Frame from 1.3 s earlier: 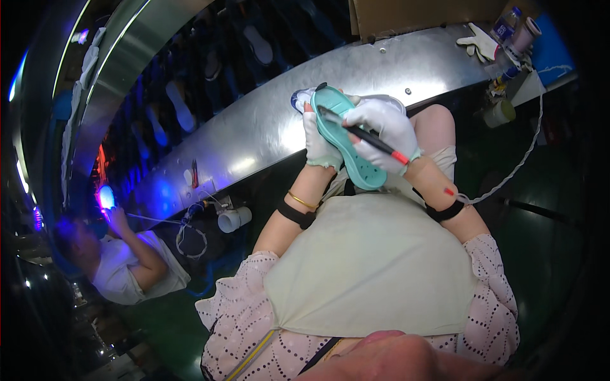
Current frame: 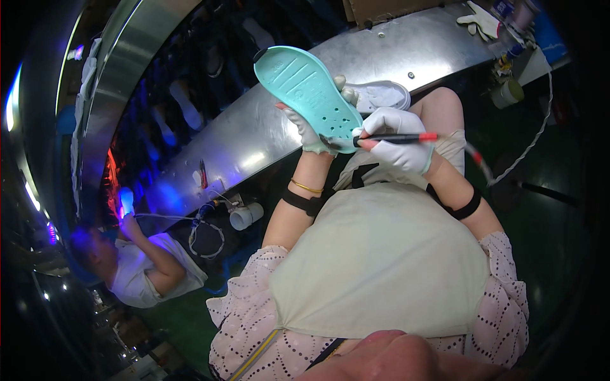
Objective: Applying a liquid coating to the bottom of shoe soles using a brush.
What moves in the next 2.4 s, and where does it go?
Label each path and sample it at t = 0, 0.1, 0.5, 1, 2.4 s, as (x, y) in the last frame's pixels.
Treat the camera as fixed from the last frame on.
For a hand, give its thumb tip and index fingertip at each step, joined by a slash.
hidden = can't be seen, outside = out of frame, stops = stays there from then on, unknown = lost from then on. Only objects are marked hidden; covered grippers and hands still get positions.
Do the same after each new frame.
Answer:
turquoise shoe sole: (310, 97) (314, 96) (342, 99) (345, 99) (359, 115)
black and red brush with hose: (386, 139) (394, 124) (391, 134) (387, 119) (404, 81)
left hand: (268, 110)/(334, 76) (270, 106)/(337, 76) (297, 86)/(361, 79) (327, 70)/(356, 83) (327, 97)/(366, 91)
right hand: (365, 137)/(366, 134) (372, 128)/(372, 129) (379, 157)/(371, 145) (373, 136)/(378, 130) (381, 83)/(382, 76)

